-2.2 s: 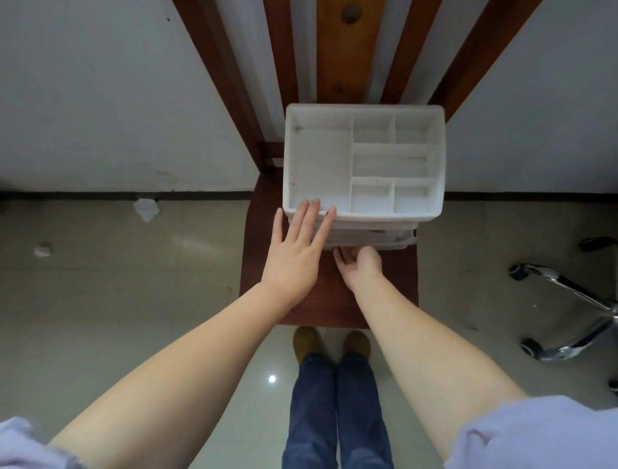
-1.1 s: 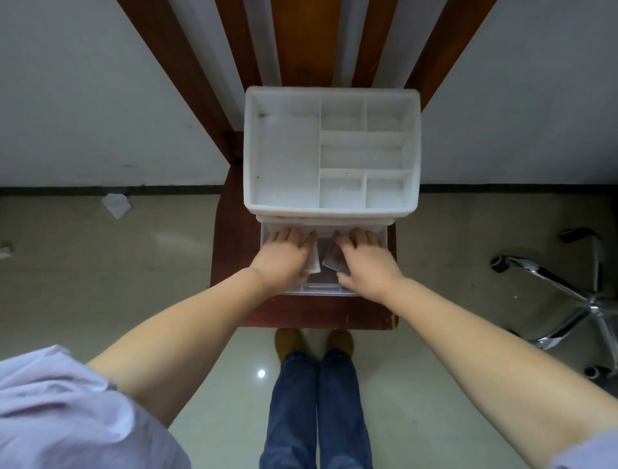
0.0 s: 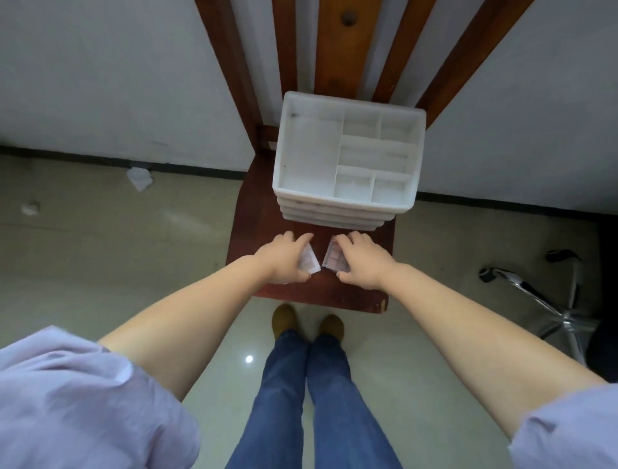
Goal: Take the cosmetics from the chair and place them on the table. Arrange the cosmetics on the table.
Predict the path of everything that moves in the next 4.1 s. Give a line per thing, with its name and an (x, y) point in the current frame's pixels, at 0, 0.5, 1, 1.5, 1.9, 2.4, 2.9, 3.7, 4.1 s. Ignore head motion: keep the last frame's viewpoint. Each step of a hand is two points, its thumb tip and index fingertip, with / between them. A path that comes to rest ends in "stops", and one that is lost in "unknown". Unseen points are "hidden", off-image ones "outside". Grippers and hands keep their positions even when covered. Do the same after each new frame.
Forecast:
white eyeshadow palette with clear lid: (305, 260) (242, 400) outside outside outside hidden hidden hidden hidden
dark nine-pan eyeshadow palette: (337, 256) (267, 357) outside outside outside hidden hidden hidden hidden
left hand: (310, 274)/(309, 230) (256, 396)/(224, 363) outside outside outside outside unknown
right hand: (337, 274)/(336, 238) (299, 353)/(274, 330) outside outside outside outside unknown

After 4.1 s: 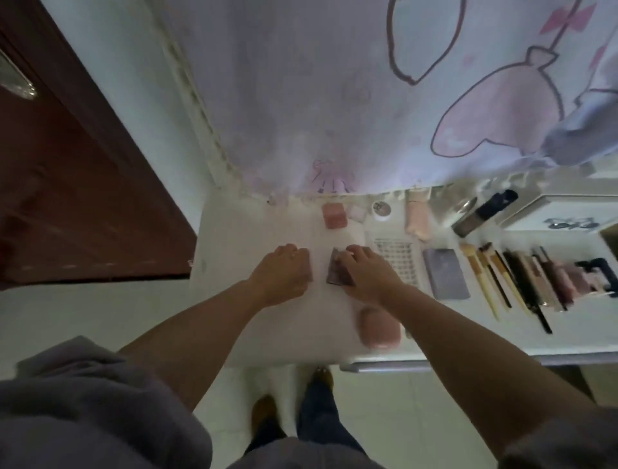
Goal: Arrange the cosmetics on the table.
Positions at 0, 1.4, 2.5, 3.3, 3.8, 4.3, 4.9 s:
white eyeshadow palette with clear lid: (300, 265) (305, 310) hidden hidden hidden hidden hidden
dark nine-pan eyeshadow palette: (342, 268) (349, 308) hidden hidden hidden hidden hidden
left hand: (307, 279)/(304, 254) outside unknown
right hand: (344, 284)/(340, 251) outside unknown

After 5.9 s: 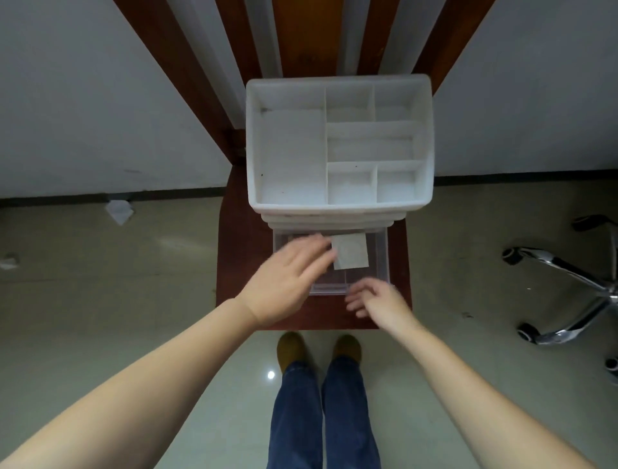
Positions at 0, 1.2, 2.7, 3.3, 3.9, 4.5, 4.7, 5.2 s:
pink-beige four-pan palette: hidden (306, 314) outside hidden hidden hidden hidden hidden
silver square mirrored compact: (350, 250) (358, 308) outside hidden hidden hidden hidden hidden
left hand: (304, 269)/(329, 243) (315, 328)/(300, 279) outside unknown
right hand: (361, 291)/(345, 291) (352, 324)/(357, 278) outside unknown

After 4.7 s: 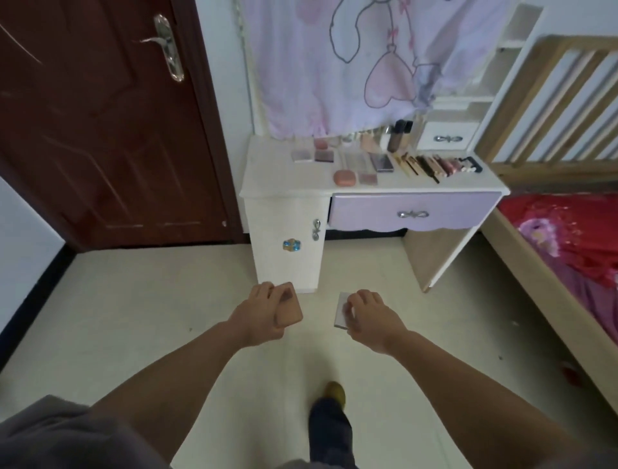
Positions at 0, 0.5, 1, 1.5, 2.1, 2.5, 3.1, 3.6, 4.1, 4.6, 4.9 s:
pink-beige four-pan palette: (286, 306) (286, 190) (288, 169) (281, 169) (275, 128) (272, 138) (262, 147) stops
silver square mirrored compact: (347, 311) (319, 190) (312, 171) (314, 171) (314, 171) (314, 171) (314, 171) (314, 171) (304, 164) (288, 127) (284, 126)
left hand: (283, 327)/(286, 285) (287, 202)/(285, 179) (284, 177)/(293, 162) (275, 163)/(275, 164) (266, 124)/(282, 130) (265, 129)/(278, 135) (250, 149)/(258, 149) (265, 144)/(269, 144) (298, 160)/(302, 165) (283, 121)/(296, 130) (279, 118)/(292, 130)
right hand: (349, 325)/(351, 302) (323, 197)/(323, 190) (311, 172)/(312, 170) (284, 173)/(282, 164) (274, 128)/(274, 126) (283, 129)/(279, 128) (269, 136)/(267, 137) (295, 142)/(294, 145) (301, 167)/(304, 164) (281, 126)/(285, 119) (277, 124)/(280, 118)

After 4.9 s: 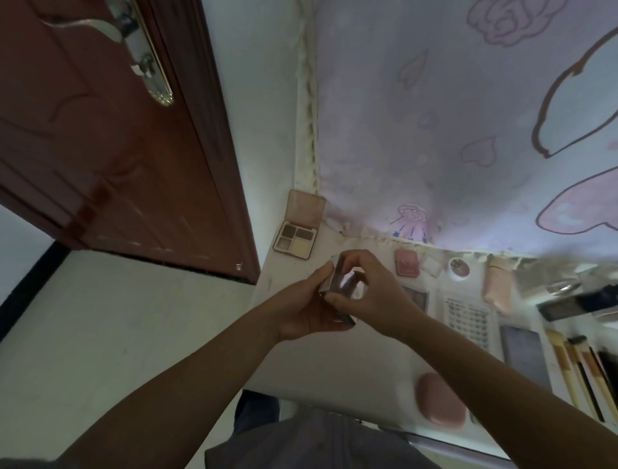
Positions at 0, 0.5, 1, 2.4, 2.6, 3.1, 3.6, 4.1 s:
silver square mirrored compact: (341, 285) (334, 284) (313, 300) (285, 274) (284, 274) (283, 282) (281, 281) (280, 275)
left hand: (334, 264)/(359, 282) (334, 256)/(352, 278) (302, 275)/(333, 296) (270, 262)/(303, 267) (265, 259)/(302, 269) (262, 276)/(276, 282) (263, 283)/(263, 272) (394, 360)/(400, 353)
right hand: (325, 297)/(338, 270) (316, 283)/(332, 267) (342, 238)/(333, 246) (281, 282)/(289, 274) (316, 247)/(323, 239) (307, 259)/(305, 267) (314, 253)/(315, 245) (432, 389)/(428, 363)

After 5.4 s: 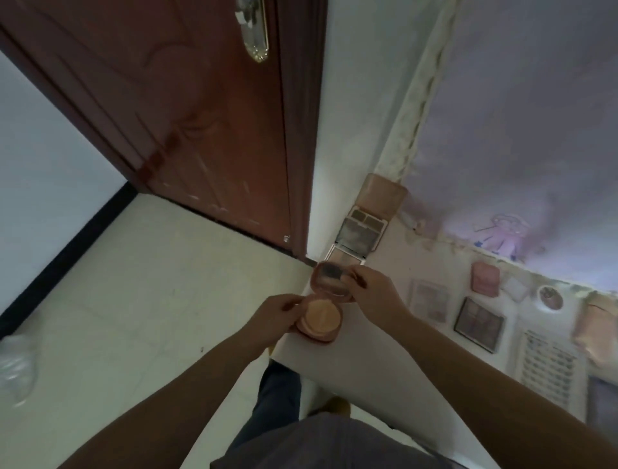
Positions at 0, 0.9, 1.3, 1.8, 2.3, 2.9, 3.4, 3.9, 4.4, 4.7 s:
white eyeshadow palette with clear lid: (429, 301) (426, 302) (436, 300) (426, 280) (407, 239) stops
dark nine-pan eyeshadow palette: (479, 324) (479, 324) (479, 324) (479, 324) (479, 324) (479, 324) (467, 327) (436, 311) (401, 289) (387, 279)
round pink powder compact: (320, 318) (308, 313) stops
left hand: (308, 302)/(311, 302) (399, 307)/(399, 288) (428, 282)/(452, 308) (417, 265)/(447, 283) (403, 250)/(409, 246) (426, 283)/(433, 282) (452, 315)/(462, 323) (428, 287)/(458, 317) (392, 280)/(411, 290) (379, 284)/(389, 288)
right hand: (345, 276)/(340, 276) (422, 312)/(423, 288) (426, 315)/(438, 285) (465, 262)/(455, 258) (435, 224)/(430, 225) (478, 274)/(470, 273) (460, 343)/(471, 316) (468, 288)/(457, 284) (433, 272)/(425, 269) (412, 259)/(409, 263)

